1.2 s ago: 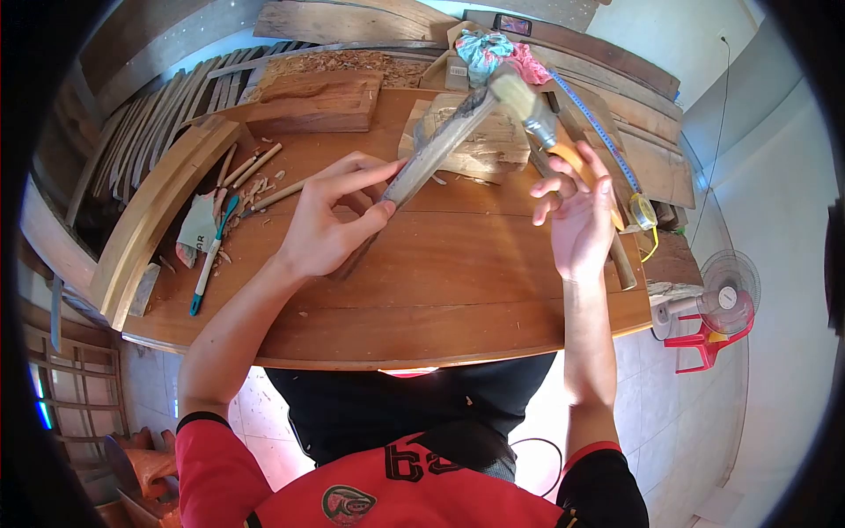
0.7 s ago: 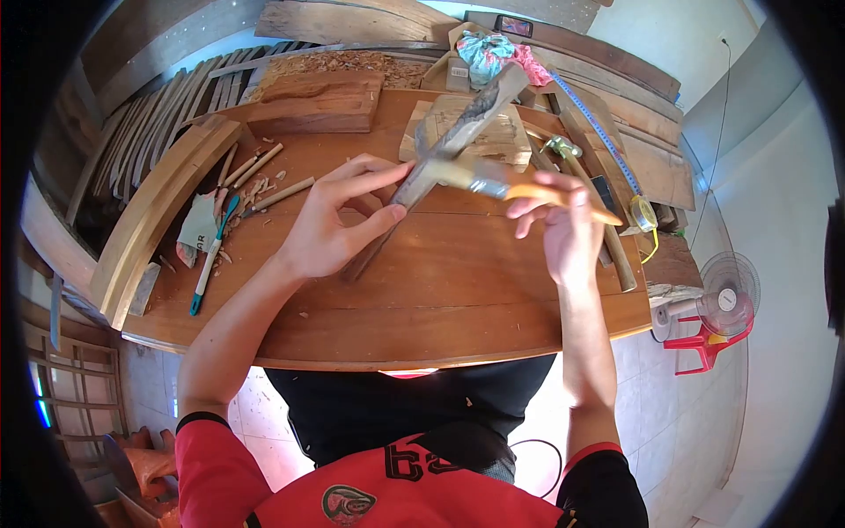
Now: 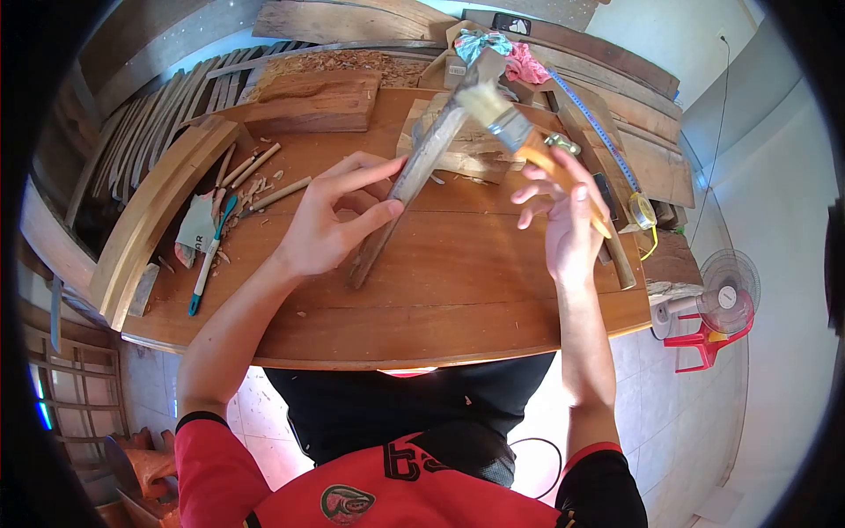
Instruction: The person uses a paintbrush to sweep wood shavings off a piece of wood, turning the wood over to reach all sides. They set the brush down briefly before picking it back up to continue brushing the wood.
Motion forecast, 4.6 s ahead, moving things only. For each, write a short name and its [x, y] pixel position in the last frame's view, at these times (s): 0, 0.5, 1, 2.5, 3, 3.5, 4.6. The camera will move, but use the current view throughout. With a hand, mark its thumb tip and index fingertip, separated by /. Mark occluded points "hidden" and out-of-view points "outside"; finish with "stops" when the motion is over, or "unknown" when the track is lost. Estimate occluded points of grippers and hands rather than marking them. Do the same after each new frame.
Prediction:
long gray-brown wood strip: [419, 168] [403, 160] [399, 159] [357, 132] [360, 127] [344, 127] [337, 135]
orange-handled paintbrush: [531, 149] [473, 202] [481, 181] [438, 149] [448, 164] [440, 174] [424, 166]
left hand: [395, 209]/[409, 160] [392, 205]/[399, 147] [394, 200]/[395, 148] [368, 164]/[346, 117] [356, 160]/[347, 119] [344, 156]/[348, 115] [327, 147]/[339, 121]
right hand: [583, 187]/[550, 147] [513, 205]/[492, 184] [505, 212]/[500, 183] [461, 157]/[441, 137] [466, 161]/[448, 155] [460, 171]/[441, 163] [447, 178]/[430, 160]

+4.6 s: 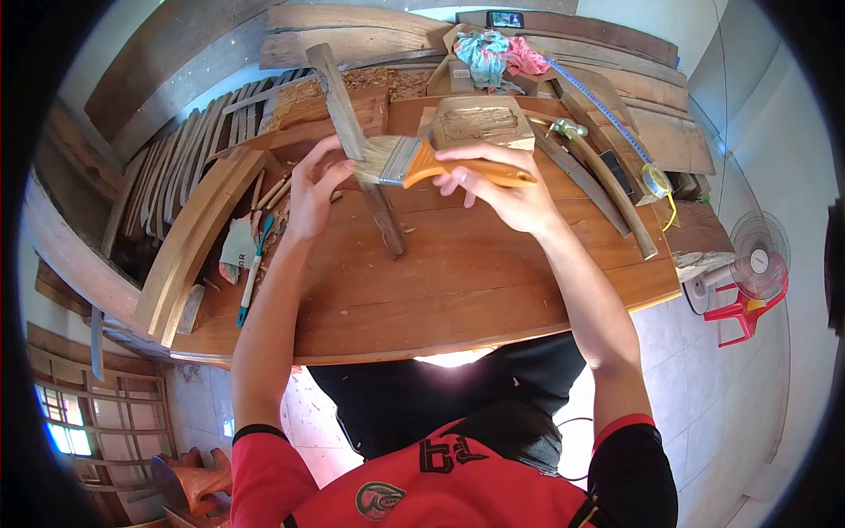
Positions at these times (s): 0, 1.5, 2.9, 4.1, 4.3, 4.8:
long gray-brown wood strip: [357, 149] [402, 180] [393, 183] [387, 183] [384, 184] [379, 175]
orange-handled paintbrush: [436, 165] [511, 106] [484, 125] [487, 124] [469, 141] [444, 215]
left hand: [350, 161]/[357, 137] [393, 201]/[397, 159] [382, 188]/[386, 150] [376, 192]/[385, 153] [375, 186]/[382, 151] [368, 176]/[373, 142]
right hand: [457, 172]/[440, 159] [544, 112]/[515, 106] [513, 134]/[494, 119] [519, 128]/[494, 117] [498, 141]/[476, 133] [457, 191]/[448, 206]

